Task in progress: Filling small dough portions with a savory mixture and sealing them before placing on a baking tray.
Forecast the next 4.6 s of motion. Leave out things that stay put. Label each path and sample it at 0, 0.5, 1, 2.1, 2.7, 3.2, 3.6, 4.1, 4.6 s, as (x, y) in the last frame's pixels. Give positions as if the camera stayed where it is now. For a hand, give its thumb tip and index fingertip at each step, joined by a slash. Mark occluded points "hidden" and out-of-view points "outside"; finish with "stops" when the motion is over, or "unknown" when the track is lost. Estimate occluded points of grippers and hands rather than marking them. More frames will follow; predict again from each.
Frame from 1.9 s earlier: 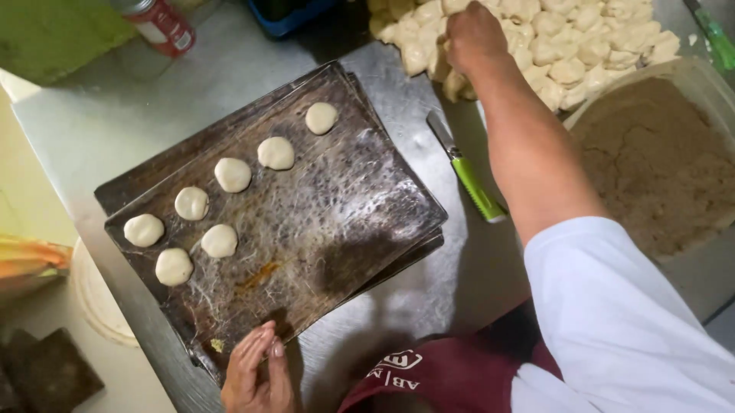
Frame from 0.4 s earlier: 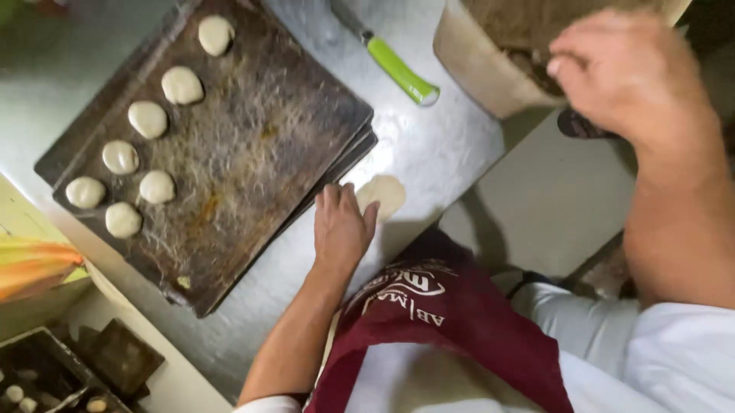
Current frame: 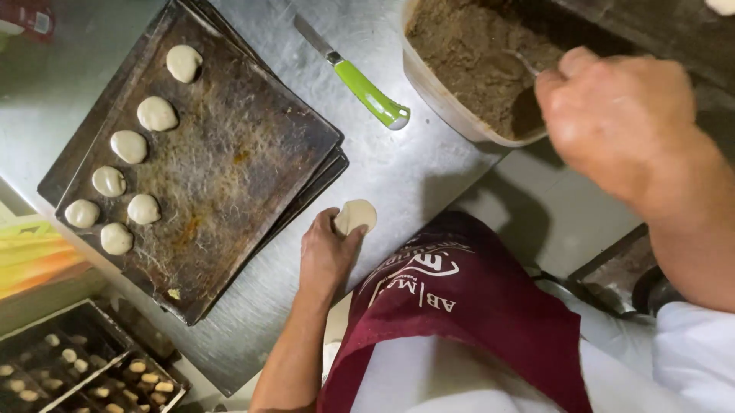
metal spoon: (523, 63) (523, 99) (489, 92) (543, 143) hidden hidden hidden hidden hidden
small dough portion: (357, 217) (336, 202) (352, 248) (460, 141) (402, 203) (322, 228) (343, 230) (371, 200) (380, 202)
left hand: (361, 227)/(338, 212) (334, 213)/(316, 200) (354, 255)/(359, 239) (445, 161)/(457, 124) (382, 226)/(394, 193) (316, 270)/(308, 208) (314, 260)/(318, 224) (360, 209)/(362, 213) (362, 208)/(360, 206)
right hand: (571, 108)/(569, 108) (575, 130)/(542, 115) (531, 115)/(530, 127) (585, 180)/(572, 163) (443, 179)/(435, 159) (326, 252)/(314, 236) (353, 228)/(345, 224) (381, 206)/(356, 188) (389, 195)/(361, 188)

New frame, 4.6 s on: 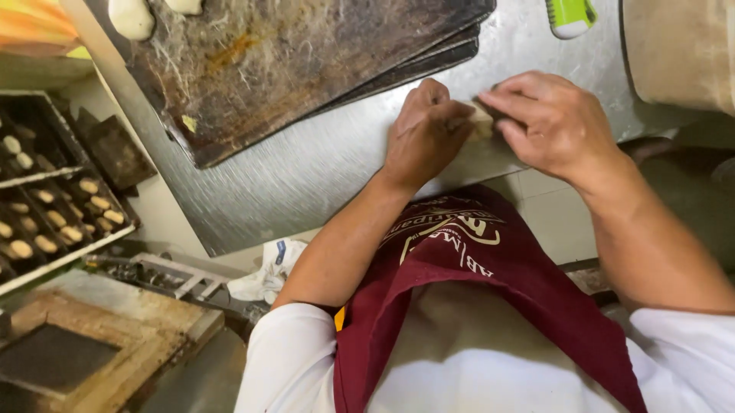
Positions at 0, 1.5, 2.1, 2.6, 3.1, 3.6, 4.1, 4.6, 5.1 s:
small dough portion: (480, 122) outside stops
small dough portion: hidden hidden (464, 77) (458, 107) (453, 131) (457, 137) (460, 128) (409, 143) (491, 127)
left hand: (468, 118)/(467, 115) (277, 157)/(278, 150) (349, 166)/(350, 160) (431, 171)/(443, 135) (445, 129)/(435, 92) (462, 137)/(432, 111) (444, 130)/(444, 115) (412, 138)/(414, 135) (489, 102)/(489, 105)
right hand: (507, 116)/(482, 93) outside (458, 87)/(465, 63) (437, 112)/(431, 87) outside outside outside outside outside

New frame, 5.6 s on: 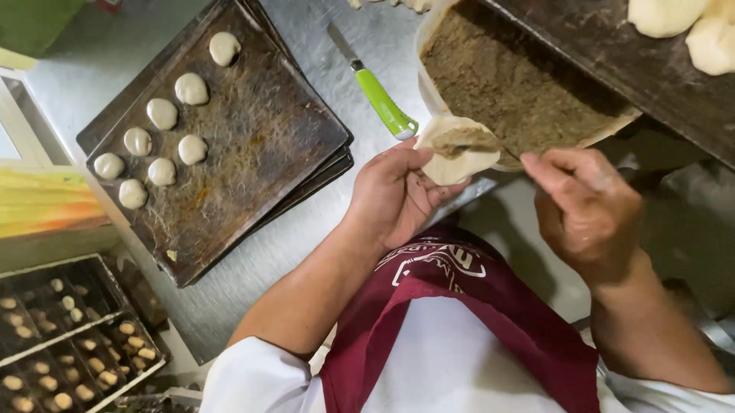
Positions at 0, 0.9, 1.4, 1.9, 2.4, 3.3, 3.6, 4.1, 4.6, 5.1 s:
metal spoon: (505, 151) (529, 157) hidden hidden hidden hidden hidden hidden hidden hidden
small dough portion: (457, 149) (383, 179) (323, 218) (360, 214) (353, 209) (208, 129) (229, 129) stops
small dough portion: hidden hidden hidden hidden hidden hidden hidden hidden (335, 222) (350, 218)
left hand: (430, 156)/(438, 138) (346, 223)/(362, 193) (300, 237)/(302, 206) (342, 214)/(334, 223) (353, 219)/(323, 187) (253, 252)/(250, 243) (257, 247)/(260, 237) (262, 229)/(262, 224) (334, 259)/(329, 244) (361, 254)/(351, 224)
right hand: (547, 177)/(527, 159) (406, 146)/(407, 145) (329, 221)/(325, 204) (360, 217)/(354, 202) (363, 208)/(344, 201) (209, 143)/(198, 126) outside (326, 21)/(324, 14) (345, 200)/(358, 186) (354, 165)/(334, 170)

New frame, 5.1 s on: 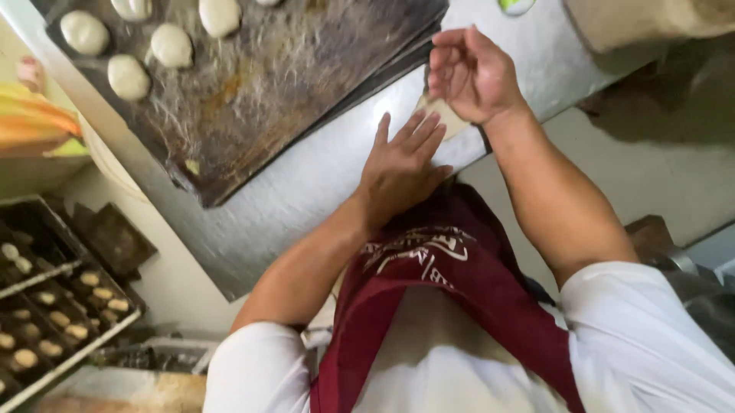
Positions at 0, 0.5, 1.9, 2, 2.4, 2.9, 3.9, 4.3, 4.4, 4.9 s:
metal spoon: hidden (667, 13) (715, 32) outside outside stops
small dough portion: (443, 117) (460, 106) outside outside (658, 50) (493, 74) (486, 123) (483, 113) (492, 132) outside
left hand: (449, 165)/(447, 124) (449, 103)/(445, 85) outside (714, 8)/outside (634, 56)/(680, 19) (479, 127)/(464, 25) (483, 117)/(488, 103) (448, 136)/(448, 101) (391, 159)/(393, 137) (334, 177)/(343, 166)
right hand: (474, 34)/(444, 42) outside outside outside outside (510, 105)/(496, 76) (494, 102)/(493, 76) (492, 124)/(491, 97) (497, 141)/(498, 129) outside

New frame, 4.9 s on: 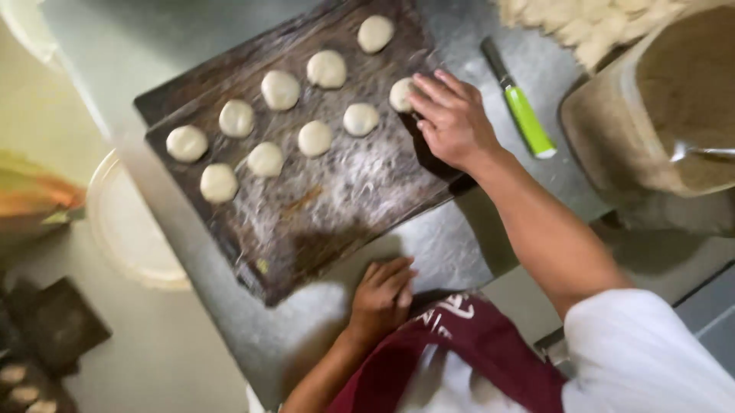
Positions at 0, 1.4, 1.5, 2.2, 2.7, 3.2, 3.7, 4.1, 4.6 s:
metal spoon: (706, 151) (706, 151) (706, 151) (706, 151) (706, 151) (706, 151) (706, 151) (675, 150) (667, 165)
small dough portion: hidden hidden hidden hidden (512, 222) (477, 246) (518, 244) (500, 241) (508, 240)
left hand: (408, 283)/(414, 273) (406, 250)/(406, 242) (406, 254)/(406, 246) (407, 244)/(409, 237) (422, 265)/(420, 253) (503, 278)/(501, 256) (505, 244)/(486, 214) (493, 248)/(473, 238) (494, 242)/(476, 220)
right hand: (422, 121)/(408, 93) outside outside unknown

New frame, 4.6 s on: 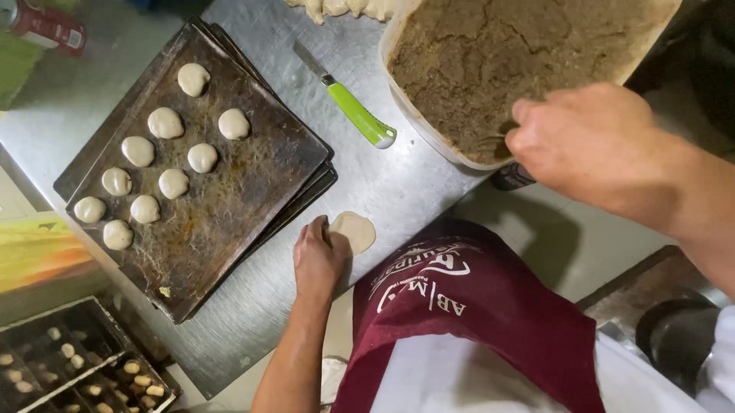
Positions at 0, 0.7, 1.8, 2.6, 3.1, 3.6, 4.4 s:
metal spoon: (510, 118) (508, 142) (548, 118) (568, 96) (568, 96) hidden hidden
small dough portion: (351, 233) (354, 234) (487, 138) (413, 169) (334, 200) (370, 217) (376, 218)
left hand: (332, 238)/(324, 218) (339, 232)/(334, 222) (477, 166)/(463, 107) (388, 186)/(407, 126) (326, 214)/(317, 178) (362, 230)/(353, 214) (366, 224)/(364, 220)
right hand: (537, 144)/(541, 162) (561, 152)/(562, 167) (599, 138)/(586, 117) (494, 157)/(469, 134) (354, 215)/(345, 202) (386, 215)/(374, 217) (388, 215)/(391, 210)

